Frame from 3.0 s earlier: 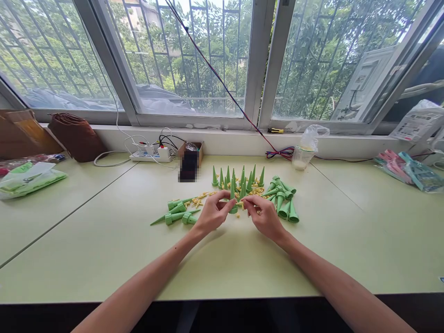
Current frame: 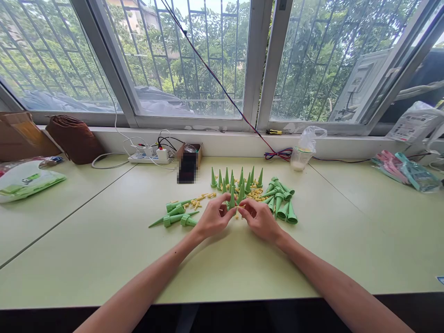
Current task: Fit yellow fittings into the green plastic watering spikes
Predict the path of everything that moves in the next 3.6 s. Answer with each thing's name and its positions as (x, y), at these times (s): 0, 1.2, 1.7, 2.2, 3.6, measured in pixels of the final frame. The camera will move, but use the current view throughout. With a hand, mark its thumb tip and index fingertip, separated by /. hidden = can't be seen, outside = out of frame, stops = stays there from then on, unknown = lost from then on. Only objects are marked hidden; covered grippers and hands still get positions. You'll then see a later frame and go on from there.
right hand: (239, 209)/(239, 211) (241, 206)/(244, 216) (242, 205)/(246, 216) (241, 208)/(238, 200) (239, 208)/(239, 214)

